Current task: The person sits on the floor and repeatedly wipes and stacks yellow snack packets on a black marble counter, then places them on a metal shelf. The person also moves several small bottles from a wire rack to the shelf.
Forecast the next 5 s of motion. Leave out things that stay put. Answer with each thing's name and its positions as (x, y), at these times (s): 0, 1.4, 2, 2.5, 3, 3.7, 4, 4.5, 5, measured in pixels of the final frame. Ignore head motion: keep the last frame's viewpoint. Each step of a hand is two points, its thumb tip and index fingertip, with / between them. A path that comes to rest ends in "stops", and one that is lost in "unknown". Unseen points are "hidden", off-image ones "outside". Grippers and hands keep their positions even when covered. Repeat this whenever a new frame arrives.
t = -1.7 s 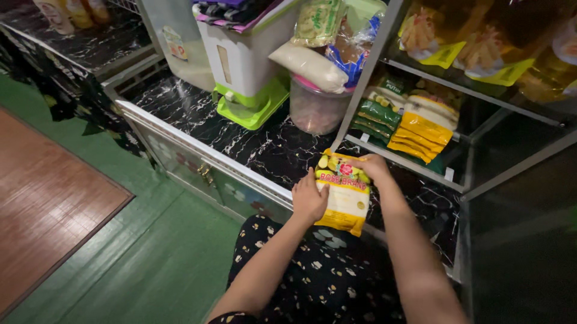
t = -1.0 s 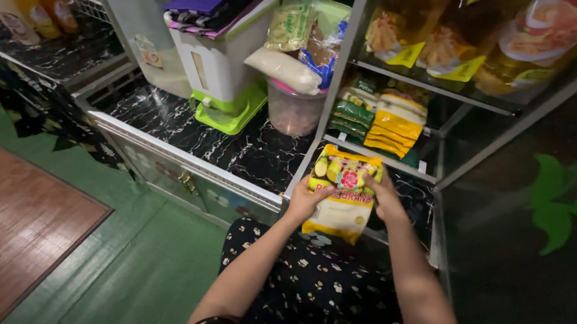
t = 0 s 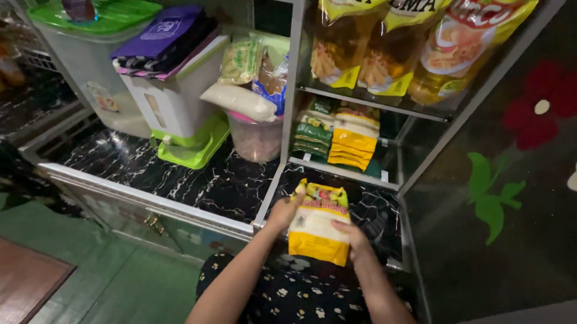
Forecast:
yellow and white packets: (320, 222) (359, 141) (354, 135) (364, 123) stops
dark checked cloth: (380, 229) (380, 229) (380, 229) (380, 229) (373, 218) (371, 225) (307, 216) (280, 183) (207, 167)
left hand: (304, 196)/(299, 201) (300, 191)/(281, 173) (299, 190)/(280, 172) (300, 191)/(281, 174) (286, 198)/(267, 175) (258, 232)/(241, 211) (293, 217)/(285, 196) (269, 164)/(265, 160) (188, 149)/(185, 149)
right hand: (333, 221)/(328, 215) (360, 102)/(370, 91) (351, 113)/(361, 100) (371, 213)/(380, 200) (368, 213)/(373, 203) (366, 213)/(370, 203) (318, 201)/(316, 197) (274, 173)/(276, 165) (192, 163)/(190, 138)

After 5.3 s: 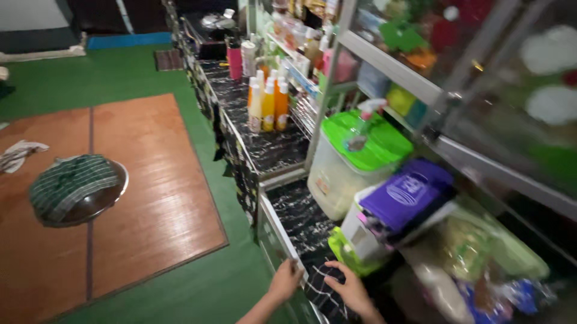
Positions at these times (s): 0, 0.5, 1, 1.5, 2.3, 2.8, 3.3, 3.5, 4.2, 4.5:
dark checked cloth: (326, 290) (291, 252) (288, 198) (275, 160) (285, 143) stops
pair of cream and orange white-capped bottles: (254, 106) (254, 106) (254, 106) (254, 106) (265, 104) (261, 103) (260, 106) (259, 104) (279, 140) (313, 193)
pair of yellow white-capped bottles: (269, 106) (269, 106) (269, 106) (269, 106) (277, 100) (277, 110) (272, 109) (272, 110) (304, 188) (341, 278)
left hand: (302, 267)/(295, 260) (238, 253)/(237, 250) (231, 172)/(231, 170) (232, 132)/(230, 131) (264, 89)/(263, 73) (264, 96)/(263, 87) (267, 104)/(266, 94) (264, 102)/(263, 96) (283, 143)/(285, 137) (314, 208)/(318, 199)
right hand: (327, 280)/(327, 266) (283, 234)/(283, 223) (285, 173)/(289, 168) (274, 140)/(281, 134) (270, 80)/(277, 72) (275, 85)/(279, 84) (274, 88)/(274, 84) (275, 87)/(277, 82) (311, 173)/(320, 166) (354, 264)/(368, 257)

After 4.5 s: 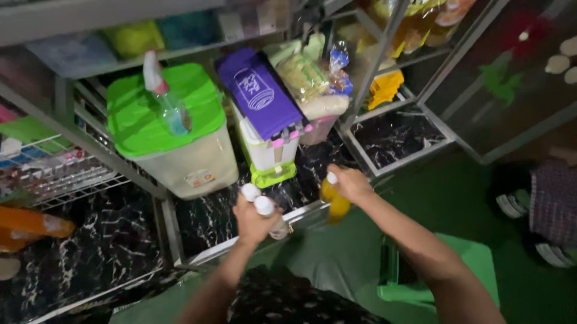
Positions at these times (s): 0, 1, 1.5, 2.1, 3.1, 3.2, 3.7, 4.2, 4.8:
pair of cream and orange white-capped bottles: (264, 212) (342, 144) (348, 138) (351, 135) (336, 164) (336, 164) hidden hidden hidden
pair of yellow white-capped bottles: (335, 198) (355, 145) (356, 146) (357, 146) (359, 148) hidden hidden hidden hidden
left hand: (280, 213)/(270, 206) (348, 166)/(344, 150) (350, 162)/(346, 151) (353, 163)/(340, 140) (254, 256)/(238, 258) (236, 274)/(219, 279) outside outside outside
right hand: (334, 183)/(330, 170) (355, 140)/(350, 130) (358, 145)/(351, 133) (350, 135)/(350, 121) (277, 188)/(268, 185) (245, 212)/(235, 210) (83, 294)/(66, 287) outside outside

